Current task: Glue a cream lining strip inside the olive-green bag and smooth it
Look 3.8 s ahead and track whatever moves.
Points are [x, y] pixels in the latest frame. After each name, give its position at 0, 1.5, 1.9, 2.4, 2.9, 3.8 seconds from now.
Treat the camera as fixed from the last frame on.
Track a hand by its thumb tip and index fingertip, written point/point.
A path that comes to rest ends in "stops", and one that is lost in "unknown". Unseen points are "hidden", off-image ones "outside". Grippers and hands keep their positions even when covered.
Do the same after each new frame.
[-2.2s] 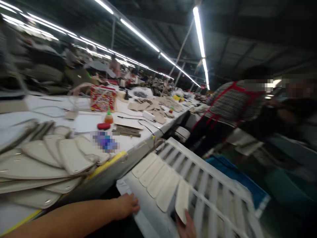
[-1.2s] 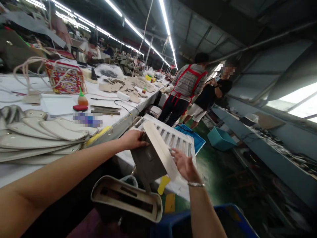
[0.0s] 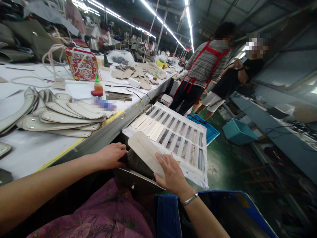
cream lining strip with olive divider: [146, 153] [136, 165] [135, 162] [136, 169] [136, 169] hidden
olive-green bag: [136, 181] [133, 180] [132, 176] [134, 182] [135, 179] [137, 176]
left hand: [123, 164]/[125, 159] [114, 160]/[119, 153] [113, 156]/[120, 152] [114, 156]/[119, 152] [116, 155]/[124, 144] unknown
right hand: [156, 174]/[156, 154] [148, 184]/[143, 165] [148, 176]/[142, 163] [149, 183]/[140, 170] [147, 185]/[140, 165] [167, 178]/[169, 171]

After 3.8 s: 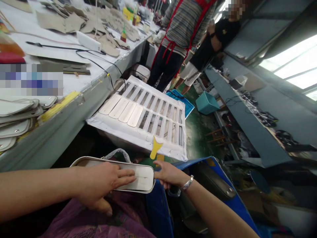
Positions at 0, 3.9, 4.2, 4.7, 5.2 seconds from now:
cream lining strip with olive divider: hidden [113, 176] [119, 177] [120, 178] [120, 179]
olive-green bag: [115, 180] [111, 192] [114, 191] [114, 193] [115, 194]
right hand: [152, 175]/[153, 162] [152, 182]/[149, 192] stops

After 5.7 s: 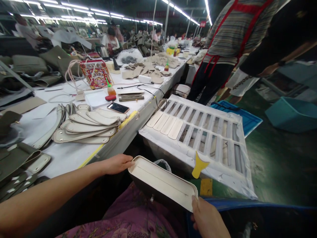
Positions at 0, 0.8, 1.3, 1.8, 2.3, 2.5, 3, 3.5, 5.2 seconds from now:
cream lining strip with olive divider: [163, 184] [163, 183] [160, 184] [154, 178] [154, 177] [154, 177] [153, 176] [159, 182] [162, 194]
olive-green bag: [158, 196] [158, 194] [158, 195] [154, 182] [154, 181] [155, 181] [153, 179] [154, 194] [159, 199]
left hand: [136, 162]/[129, 168] [138, 164]/[131, 167] [144, 167]/[141, 168] [174, 206]/[182, 205] [174, 206]/[182, 205] [174, 212]/[185, 205] [174, 218]/[184, 203] [132, 153]/[138, 150] [169, 186]/[178, 186]
right hand: [194, 204]/[191, 209] [194, 201]/[190, 208] [195, 200]/[191, 210] [202, 193]/[197, 214] [193, 195]/[194, 210] [198, 193]/[193, 208] [187, 190]/[191, 202] [186, 193]/[192, 205] [187, 186]/[189, 197]

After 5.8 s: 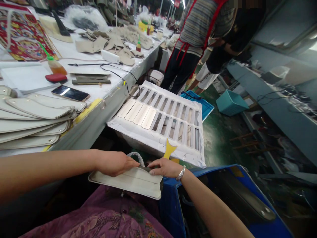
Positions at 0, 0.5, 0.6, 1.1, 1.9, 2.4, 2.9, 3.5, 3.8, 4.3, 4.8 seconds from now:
cream lining strip with olive divider: [129, 180] [126, 180] [125, 178] [120, 180] [125, 172] [128, 173] [128, 173] [126, 172] [126, 172] [128, 171] [126, 168]
olive-green bag: [127, 186] [123, 187] [122, 184] [119, 182] [127, 169] [129, 170] [128, 170] [128, 169] [128, 168] [128, 168] [126, 165]
left hand: [129, 172]/[143, 170] [113, 167]/[128, 164] [105, 164]/[122, 161] [95, 165]/[108, 160] [140, 191]/[144, 188] [143, 188]/[144, 189] [142, 192]/[141, 193] [142, 188]/[143, 188] [143, 186]/[143, 186] [131, 181]/[129, 180] [130, 184]/[130, 181]
right hand: [150, 174]/[147, 171] [133, 167]/[129, 168] [130, 165]/[126, 167] [104, 160]/[103, 164] [159, 190]/[157, 183] [157, 192]/[154, 195] [158, 196]/[155, 192] [156, 191]/[167, 187] [153, 186]/[147, 200] [148, 183]/[137, 191] [142, 180]/[132, 188]

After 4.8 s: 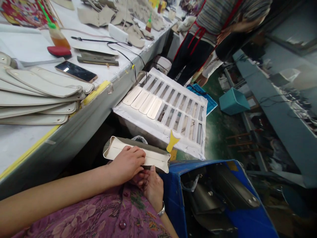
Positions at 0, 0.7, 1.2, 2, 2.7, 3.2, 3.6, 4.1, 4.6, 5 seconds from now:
cream lining strip with olive divider: [138, 154] [141, 155] [138, 154] [135, 155] [140, 159] [142, 155] [147, 161] [142, 158] [137, 158] [139, 160]
olive-green bag: [138, 151] [141, 153] [138, 154] [135, 156] [140, 161] [141, 155] [144, 161] [141, 160] [137, 160] [139, 167]
yellow plastic scraper: [172, 141] [172, 141] [172, 141] [172, 141] [172, 141] [172, 141] [172, 141] [172, 141] [175, 139] [190, 162]
left hand: [143, 169]/[142, 166] [132, 160]/[133, 158] [128, 158]/[128, 159] [112, 154]/[111, 157] [122, 159]/[134, 149] [149, 171]/[153, 168] [145, 169]/[158, 164] [152, 178]/[161, 152] [157, 175]/[164, 154] [160, 173]/[167, 155]
right hand: [154, 166]/[142, 173] [146, 163]/[138, 170] [135, 160]/[129, 170] [121, 155]/[113, 169] [149, 170]/[138, 180] [160, 164]/[150, 176] [148, 165]/[139, 180] [187, 160]/[185, 162] [172, 141]/[175, 140] [204, 163]/[197, 170]

